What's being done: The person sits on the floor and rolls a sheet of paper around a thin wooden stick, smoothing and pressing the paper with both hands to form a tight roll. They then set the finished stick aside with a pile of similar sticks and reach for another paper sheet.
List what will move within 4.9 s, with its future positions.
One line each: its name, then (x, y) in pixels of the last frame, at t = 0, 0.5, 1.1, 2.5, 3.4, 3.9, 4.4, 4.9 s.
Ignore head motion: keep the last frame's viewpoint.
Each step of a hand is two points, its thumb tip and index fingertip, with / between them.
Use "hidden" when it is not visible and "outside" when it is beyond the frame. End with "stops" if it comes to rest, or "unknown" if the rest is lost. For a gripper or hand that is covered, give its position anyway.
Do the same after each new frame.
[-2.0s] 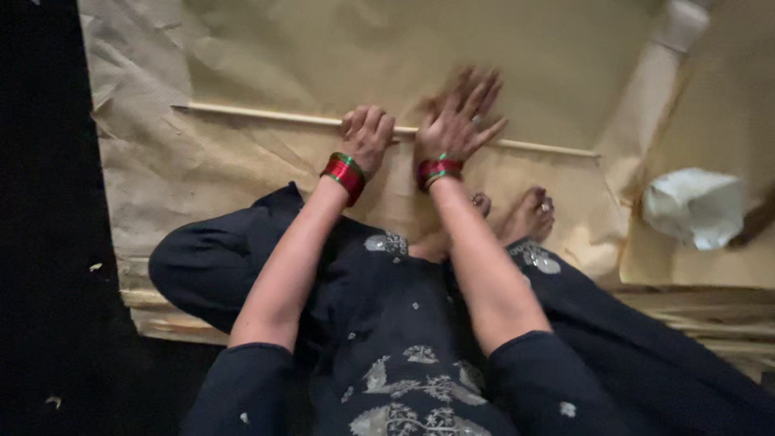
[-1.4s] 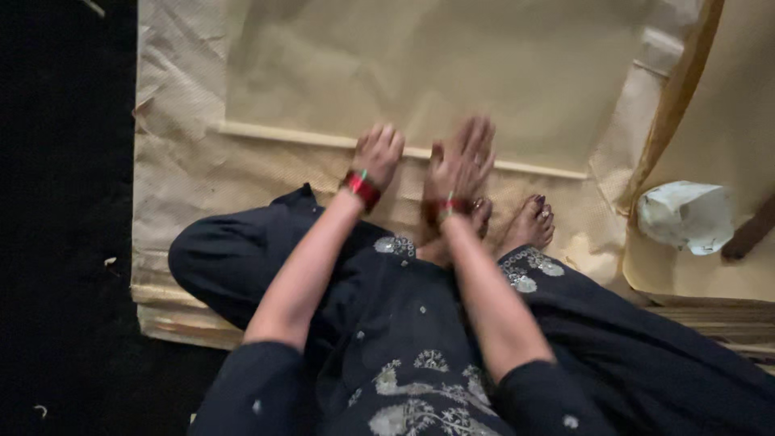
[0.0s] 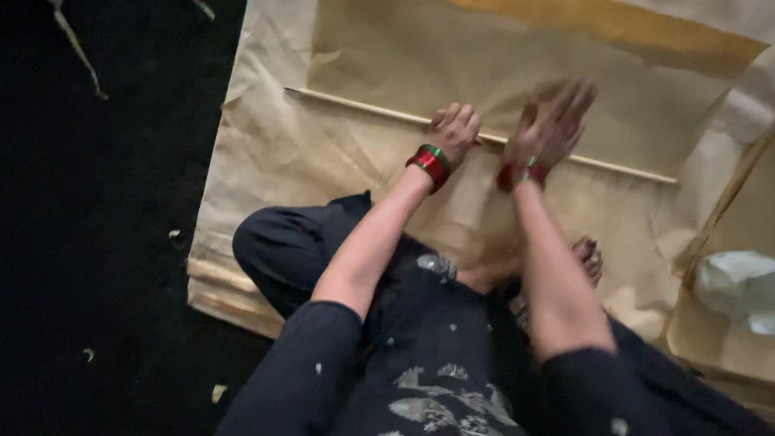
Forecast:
thin stick: (481, 136) (465, 160) (449, 168) (524, 41) (488, 147) (505, 98) (519, 43) (526, 48)
brown paper sheet with orange edge: (509, 75) (485, 109) (468, 134) (524, 41) (488, 147) (505, 98) (519, 43) (526, 48)
left hand: (476, 136)/(477, 126) (464, 164)/(457, 152) (454, 176)/(445, 145) (493, 35)/(486, 5) (450, 97)/(439, 51) (472, 24)/outside outside (464, 49)/(460, 8)
right hand: (532, 100)/(586, 79) (535, 108)/(589, 84) (514, 150)/(562, 129) outside (471, 97)/(517, 72) (474, 45)/(521, 16) outside outside

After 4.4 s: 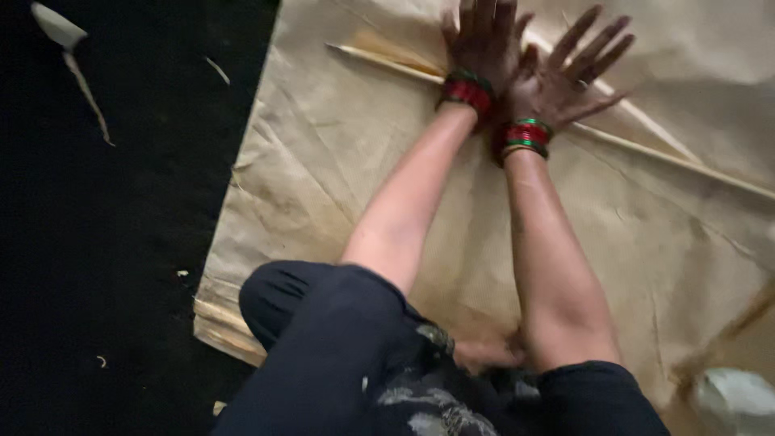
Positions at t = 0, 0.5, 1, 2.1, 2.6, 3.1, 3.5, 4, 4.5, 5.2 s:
thin stick: (555, 119) (561, 127) (505, 233) (552, 119) (430, 199) (447, 155) (428, 177) (407, 177) (418, 159) (453, 222)
brown paper sheet with orange edge: (555, 119) (561, 127) (510, 234) (556, 121) (436, 201) (453, 157) (434, 177) (414, 177) (424, 159) (456, 222)
left hand: (535, 26)/outside (495, 114)/(495, 75) (450, 181)/(440, 144) (468, 105)/(462, 76) (363, 184)/(353, 174) (371, 140)/(368, 133) (347, 161)/(336, 153) (341, 159)/(330, 150) (327, 144)/(313, 136) (397, 187)/(386, 154)
right hand: (525, 39)/(595, 18) (549, 54)/(614, 32) (474, 185)/(523, 167) (513, 23)/outside (553, 202)/(608, 191) (580, 123)/(643, 105) (563, 160)/(620, 137) (559, 175)/(607, 151) (583, 116)/(635, 94) (502, 191)/(555, 175)

